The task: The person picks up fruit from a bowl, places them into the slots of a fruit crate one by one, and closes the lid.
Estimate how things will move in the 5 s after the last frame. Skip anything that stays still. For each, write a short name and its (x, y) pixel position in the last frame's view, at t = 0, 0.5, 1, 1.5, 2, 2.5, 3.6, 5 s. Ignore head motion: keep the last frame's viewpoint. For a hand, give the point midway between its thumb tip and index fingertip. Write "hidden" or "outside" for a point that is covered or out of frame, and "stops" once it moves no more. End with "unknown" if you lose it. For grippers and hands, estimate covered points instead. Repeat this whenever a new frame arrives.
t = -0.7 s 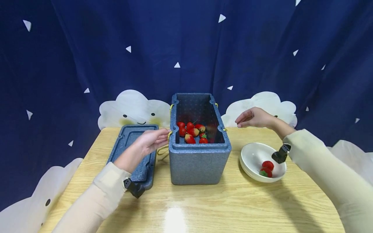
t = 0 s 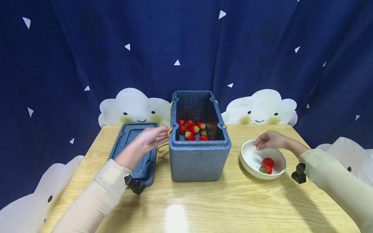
red cherries with stem: (268, 162) (267, 161) (256, 160) (252, 154) (252, 156) (254, 155) (250, 142) (236, 113)
right hand: (257, 148) (267, 160) (255, 158) (250, 154) (249, 157) (252, 155) (250, 140) (236, 111)

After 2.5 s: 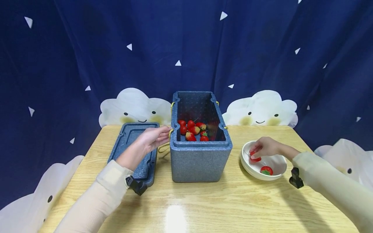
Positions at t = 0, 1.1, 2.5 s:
red cherries with stem: (255, 156) (251, 143) (237, 114)
right hand: (252, 156) (251, 141) (237, 112)

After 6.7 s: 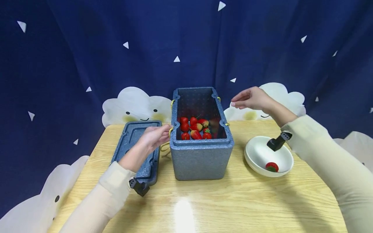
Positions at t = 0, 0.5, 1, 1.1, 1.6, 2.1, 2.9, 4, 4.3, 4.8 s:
red strawberry with green leaves: (272, 167) (272, 167) (272, 167) (272, 167) (264, 163) (256, 157) (258, 153) (257, 137) (254, 130) (247, 120)
right hand: (234, 104) (253, 136) (267, 158) (270, 161) (264, 163) (257, 157) (257, 154) (255, 136) (253, 129) (246, 120)

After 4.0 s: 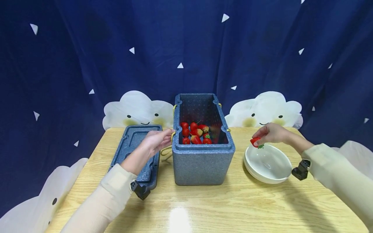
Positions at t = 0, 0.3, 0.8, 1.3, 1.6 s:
red strawberry with green leaves: (256, 142) (253, 136) (247, 126) (241, 117) (234, 109)
right hand: (255, 141) (253, 135) (246, 125) (241, 115) (234, 108)

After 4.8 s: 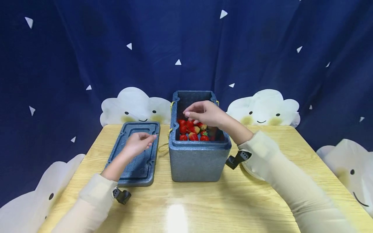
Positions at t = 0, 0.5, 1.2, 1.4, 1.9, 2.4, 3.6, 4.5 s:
blue-gray foam crate lid: (135, 151) (135, 151) (134, 150) (134, 150) (135, 149) (135, 149) (121, 124) (146, 101)
left hand: (156, 137) (124, 143) (116, 151) (117, 152) (117, 149) (116, 149) (97, 123) (120, 107)
right hand: (186, 115) (144, 151) (152, 154) (152, 155) (152, 155) (151, 158) (141, 142) (177, 118)

